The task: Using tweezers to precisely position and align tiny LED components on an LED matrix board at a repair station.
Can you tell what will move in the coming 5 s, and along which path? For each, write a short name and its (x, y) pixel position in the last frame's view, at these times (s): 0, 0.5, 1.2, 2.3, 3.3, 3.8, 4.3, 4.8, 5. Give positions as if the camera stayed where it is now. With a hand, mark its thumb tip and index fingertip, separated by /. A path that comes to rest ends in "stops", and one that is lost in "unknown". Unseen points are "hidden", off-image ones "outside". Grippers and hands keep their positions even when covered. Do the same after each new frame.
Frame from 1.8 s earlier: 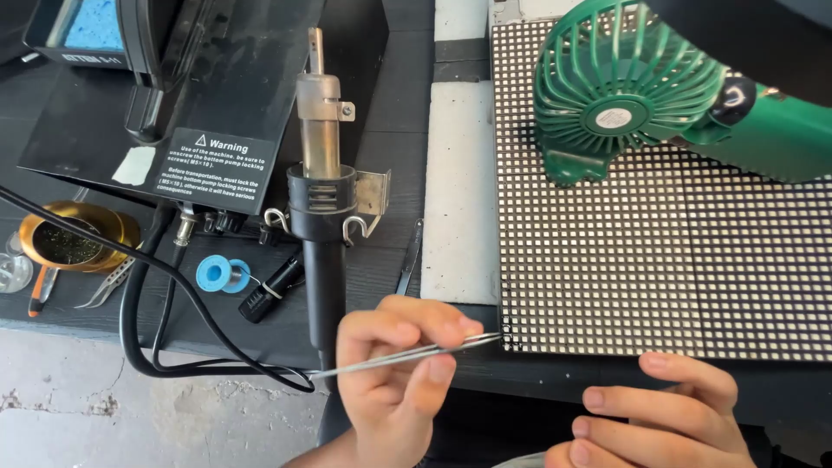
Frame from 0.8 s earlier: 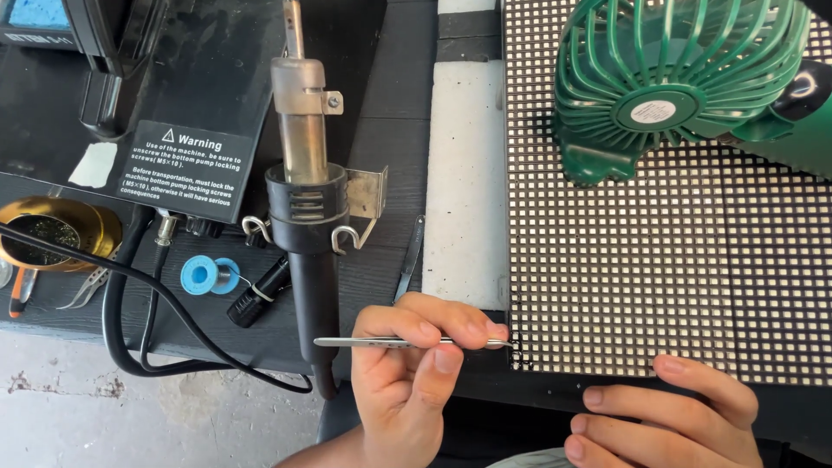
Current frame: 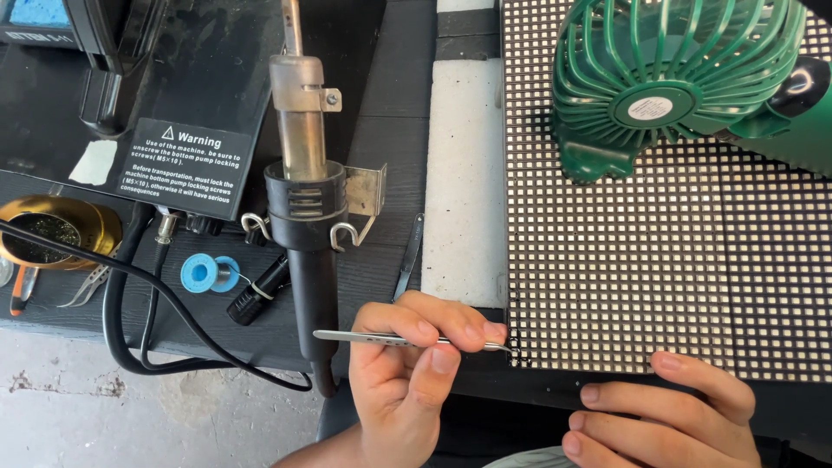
right hand: (581, 418)/(575, 429) (586, 418)/(567, 434) (588, 420)/(565, 436) (594, 424)/(563, 436) stops

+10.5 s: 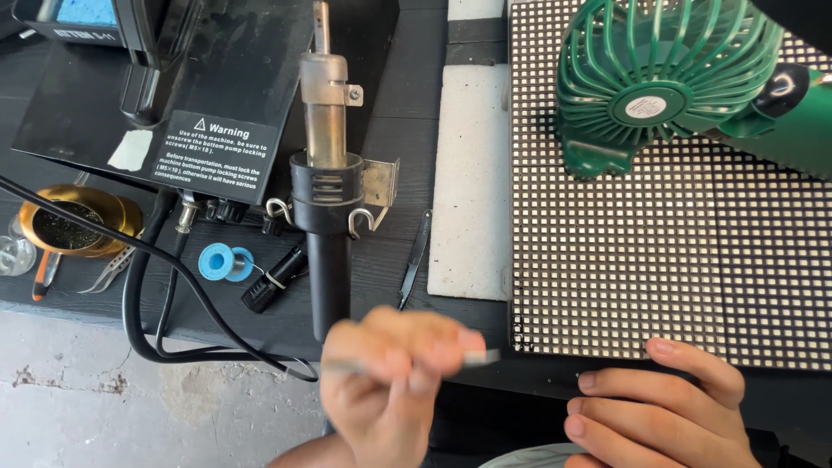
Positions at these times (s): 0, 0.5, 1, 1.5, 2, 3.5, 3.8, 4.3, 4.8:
silver curved-tip tweezers: (411, 364) (570, 464) (420, 343) (421, 333) stops
left hand: (422, 369)/(405, 367) outside/(559, 462) (446, 344)/(436, 329) (448, 332)/(443, 323) stops
right hand: (583, 444)/(569, 423) (595, 439)/(575, 431) (552, 428)/(557, 418) (571, 434)/(559, 413) stops

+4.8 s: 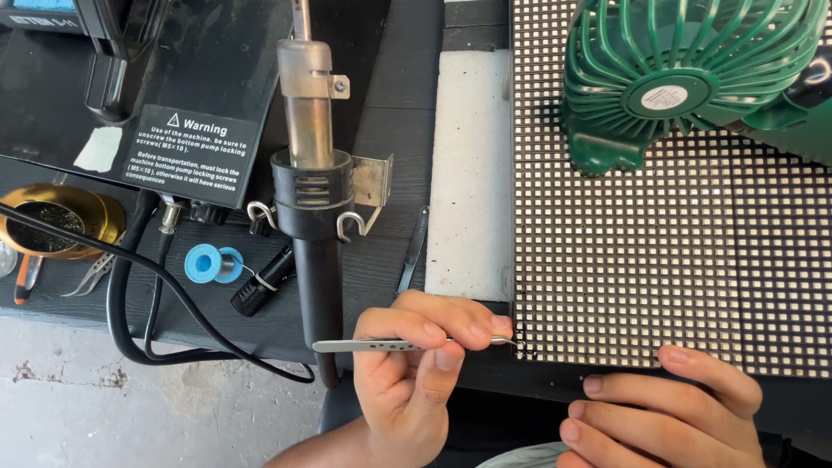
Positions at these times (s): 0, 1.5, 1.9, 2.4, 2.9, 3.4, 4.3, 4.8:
silver curved-tip tweezers: (413, 344) (417, 344) (416, 342) (416, 341) (414, 348) outside (396, 396) (404, 387)
left hand: (446, 342)/(435, 338) (449, 344)/(438, 341) (449, 342)/(438, 338) (449, 342)/(438, 338) (440, 348)/(435, 343) outside (433, 402)/(434, 396) (436, 378)/(464, 378)
right hand: (577, 446)/(563, 424) (575, 450)/(562, 426) (580, 453)/(566, 426) (578, 449)/(564, 423) (577, 458)/(565, 424) outside/(615, 466) outside/(574, 461) outside/(564, 446)

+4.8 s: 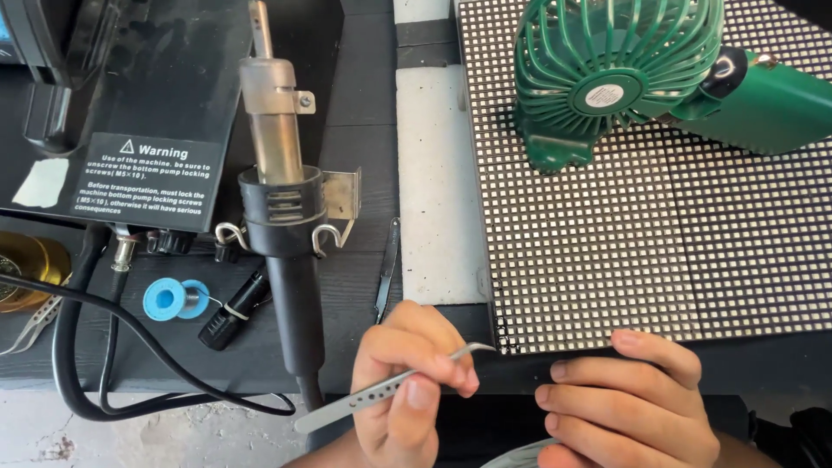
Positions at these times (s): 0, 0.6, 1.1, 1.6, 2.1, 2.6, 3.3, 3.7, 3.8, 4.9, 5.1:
silver curved-tip tweezers: (391, 386) (393, 404) (381, 400) (388, 400) (391, 401) (388, 408) (384, 404) (400, 386) (406, 384) (409, 376) (407, 377)
left hand: (422, 373)/(448, 370) (424, 393)/(438, 373) (414, 390)/(417, 368) (419, 393)/(421, 366) (421, 397)/(423, 373) (418, 401)/(420, 375) (427, 396)/(440, 367) (452, 381)/(429, 367) (460, 379)/(437, 364) (465, 366)/(439, 364) (461, 369)/(439, 365)
right hand: (551, 453)/(549, 426) (538, 455)/(537, 412) (521, 421)/(519, 380) (553, 431)/(549, 406) (560, 413)/(559, 394) (542, 432)/(566, 405) outside/(561, 421) (551, 403)/(574, 378) (551, 399)/(571, 373) (561, 396)/(571, 372) (560, 397)/(570, 373)

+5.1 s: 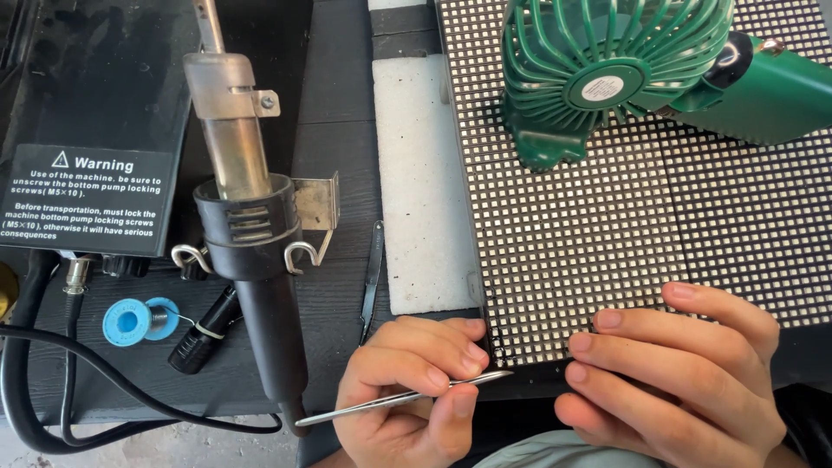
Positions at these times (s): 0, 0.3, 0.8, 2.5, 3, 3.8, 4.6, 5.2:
right hand: (568, 405)/(577, 378) (565, 405)/(574, 378) (566, 406)/(573, 377) (567, 409)/(575, 377) (565, 408)/(578, 375) (565, 408)/(576, 378) (617, 402)/(663, 433) (652, 408)/(664, 443)

